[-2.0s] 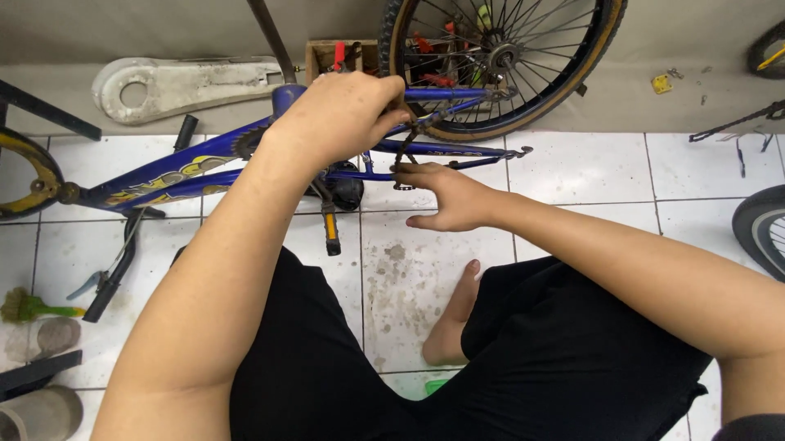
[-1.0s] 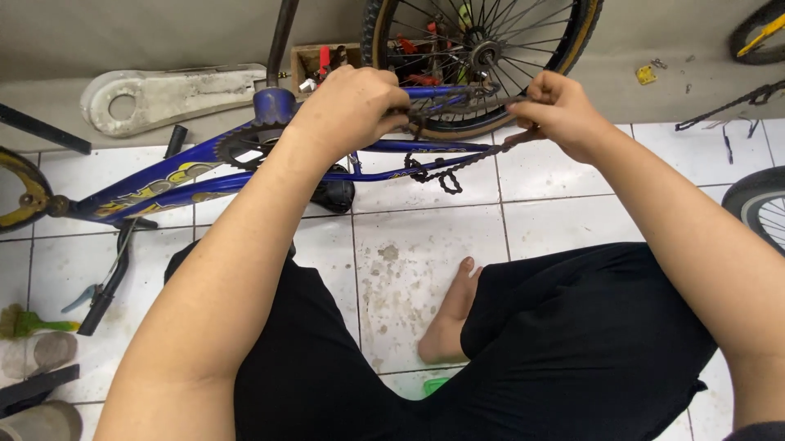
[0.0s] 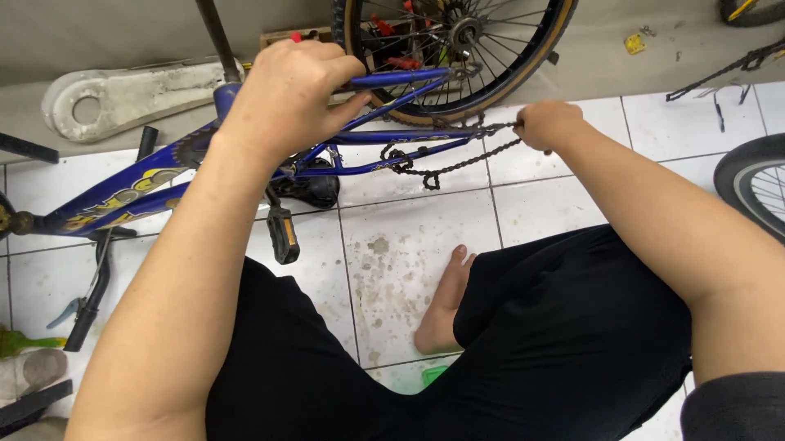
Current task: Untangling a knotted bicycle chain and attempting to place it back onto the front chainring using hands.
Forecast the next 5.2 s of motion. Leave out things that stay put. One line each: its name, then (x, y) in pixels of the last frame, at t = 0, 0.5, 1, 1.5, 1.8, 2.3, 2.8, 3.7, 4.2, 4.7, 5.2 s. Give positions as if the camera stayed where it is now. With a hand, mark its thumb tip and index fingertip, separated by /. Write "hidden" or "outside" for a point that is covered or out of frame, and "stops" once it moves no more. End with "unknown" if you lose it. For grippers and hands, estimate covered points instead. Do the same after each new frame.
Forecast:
rusty bicycle chain: (466, 157) (363, 187) (340, 201) (311, 256) (345, 257) (385, 252) (368, 318) (472, 375) (527, 426) hidden (358, 142)
blue bicycle frame: (199, 157) (202, 159) (200, 167) (197, 169) (201, 165) (204, 161) (198, 165) (202, 166) (205, 167) (215, 171) (215, 171)
left hand: (363, 92)/(353, 78) (367, 95)/(349, 91) (372, 88)/(354, 96) (374, 83)/(356, 94) (378, 92)/(358, 94) (380, 88)/(357, 104) (380, 104)/(362, 108) (386, 106)/(365, 114) (354, 92)/(344, 105) (413, 169)/(420, 79) (428, 111)/(433, 112)
right hand: (520, 124)/(522, 137) (437, 227)/(434, 191) (364, 189)/(372, 186) (393, 179)/(399, 206) (412, 229)/(403, 260) (391, 248)/(393, 269) (425, 291)/(420, 325) (521, 252)/(507, 272) (515, 201)/(506, 232) (493, 153)/(514, 200) (398, 80)/(428, 103)

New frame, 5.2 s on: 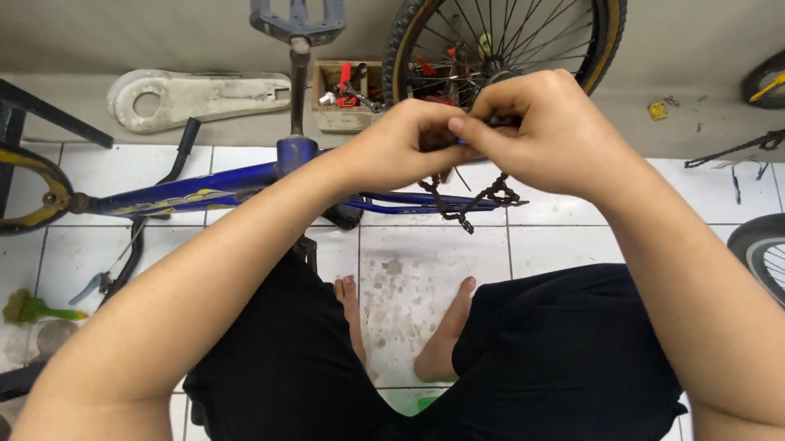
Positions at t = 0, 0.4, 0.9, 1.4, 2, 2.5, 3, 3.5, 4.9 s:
rusty bicycle chain: (478, 184) (469, 140) (433, 135) (475, 197) (475, 224) (442, 225) (429, 199) (421, 267) (416, 241)
left hand: (478, 154)/(481, 155) (479, 118)/(471, 107) (411, 113)/(443, 88) (460, 208)/(467, 205) (535, 294)/(529, 254) (453, 283)/(449, 250) (445, 235)/(429, 198) (457, 398)/(438, 325) (418, 267)/(413, 267)
right hand: (456, 125)/(478, 147) (477, 80)/(470, 113) (439, 178)/(433, 158) (494, 195)/(489, 188) (463, 203)/(464, 197) (472, 211)/(467, 208) (457, 209)/(448, 203) (444, 248)/(442, 247) (425, 263)/(427, 263)

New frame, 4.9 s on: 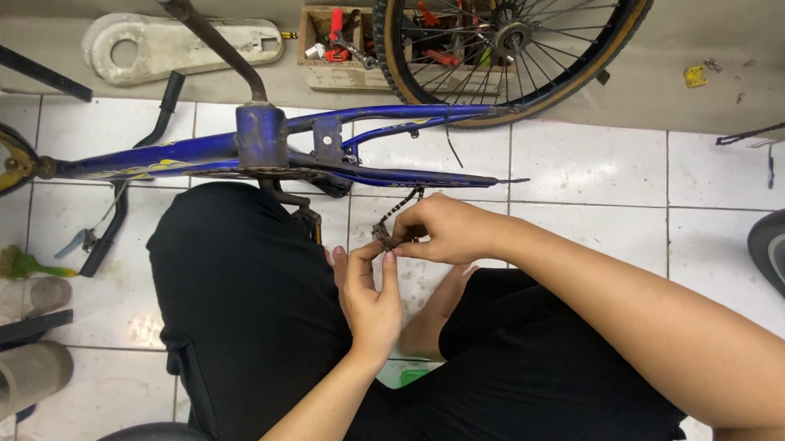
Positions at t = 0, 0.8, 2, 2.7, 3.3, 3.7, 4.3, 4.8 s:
rusty bicycle chain: (386, 227) (438, 237) hidden (434, 153) (450, 140) (444, 135) (434, 160) (431, 168)
left hand: (387, 256)/(382, 256) (395, 259)/(402, 256) (434, 303)/(442, 273) (420, 209)/(435, 190) (398, 198)/(381, 209) (364, 192)/(345, 212) (402, 147)/(424, 208) (416, 170)/(415, 201)
right hand: (394, 253)/(398, 251) (469, 234)/(466, 235) (384, 249)/(355, 238) (430, 142)/(423, 147) (522, 72)/(470, 77) (494, 102)/(489, 92) (437, 162)/(439, 164) (430, 174)/(431, 179)

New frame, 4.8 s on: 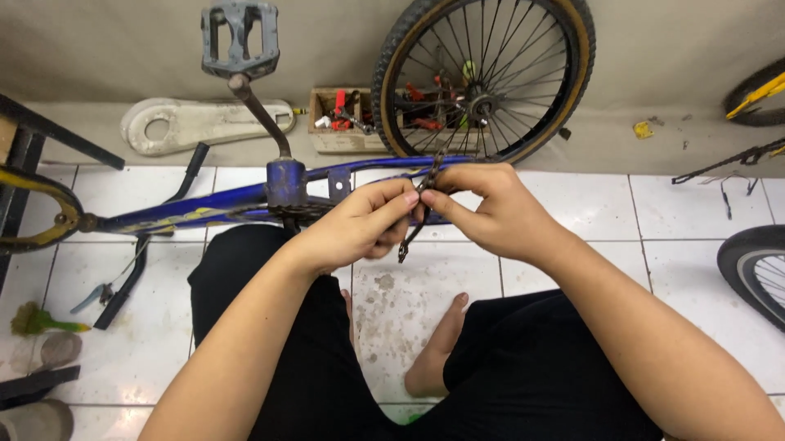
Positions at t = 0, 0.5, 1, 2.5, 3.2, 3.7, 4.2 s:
rusty bicycle chain: (426, 190) (432, 184) (440, 193) (392, 205) (371, 178) (372, 248) (393, 304)
left hand: (414, 192)/(415, 217) (417, 194)/(425, 200) (401, 176)/(392, 185) (371, 203)/(396, 194) (340, 134)/(386, 176) (301, 215)/(279, 202) (375, 437)/(375, 404)
right hand: (426, 193)/(426, 198) (433, 197)/(434, 204) (462, 245)/(485, 242) (442, 203)/(425, 204) (400, 239)/(395, 222) (446, 269)/(442, 262) (458, 301)/(453, 299)

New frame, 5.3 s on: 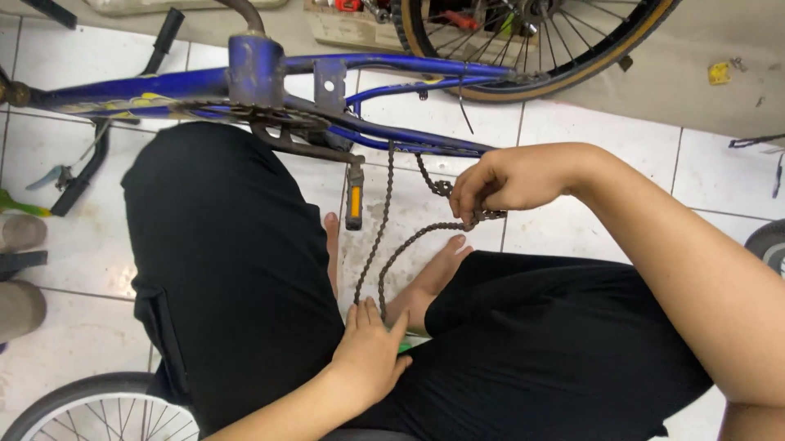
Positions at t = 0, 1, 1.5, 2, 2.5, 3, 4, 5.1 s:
rusty bicycle chain: (411, 235) (403, 208) (404, 239) (364, 236) (344, 243) (352, 240) (289, 188) (244, 105)
left hand: (410, 357)/(409, 310) (388, 286)/(364, 289) (354, 346)/(342, 337) (326, 286)/(310, 282) (310, 319)/(289, 334) (282, 343)/(292, 347) (192, 212)/(201, 212) (166, 97)/(122, 116)
right hand: (486, 207)/(468, 228) (505, 186)/(473, 214) (492, 173)/(476, 201) (427, 232)/(433, 224) (423, 206)/(428, 199) (446, 206)/(454, 199) (376, 187)/(391, 189) (326, 122)/(361, 141)

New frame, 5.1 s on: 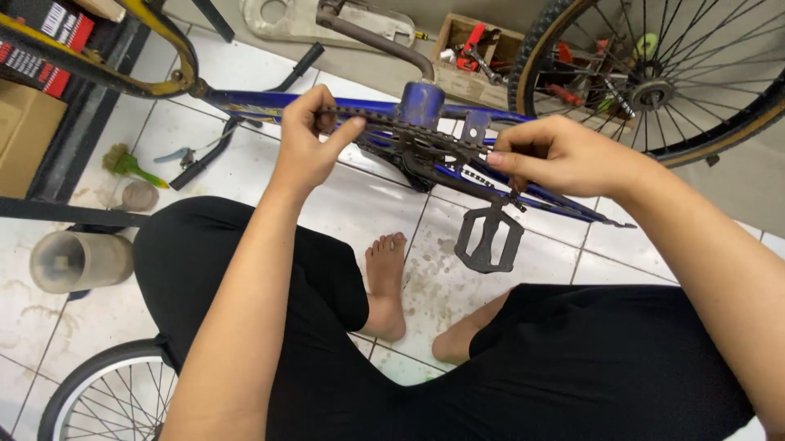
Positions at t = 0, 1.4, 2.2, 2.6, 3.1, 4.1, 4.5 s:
rusty bicycle chain: (423, 135) (425, 141) (440, 142) (472, 155) (495, 159) (478, 165) (490, 174)
left hand: (360, 117)/(324, 125) (339, 110)/(329, 122) (353, 148)/(342, 104) (455, 223)/(447, 214) (530, 217)/(532, 193) (531, 222)/(529, 203) (501, 185)/(511, 202)
right hand: (489, 161)/(509, 182) (502, 165)/(512, 188) (491, 181)/(492, 183) (529, 191)/(567, 197) (528, 179)/(529, 188) (513, 187)/(500, 186) (557, 195)/(527, 190)

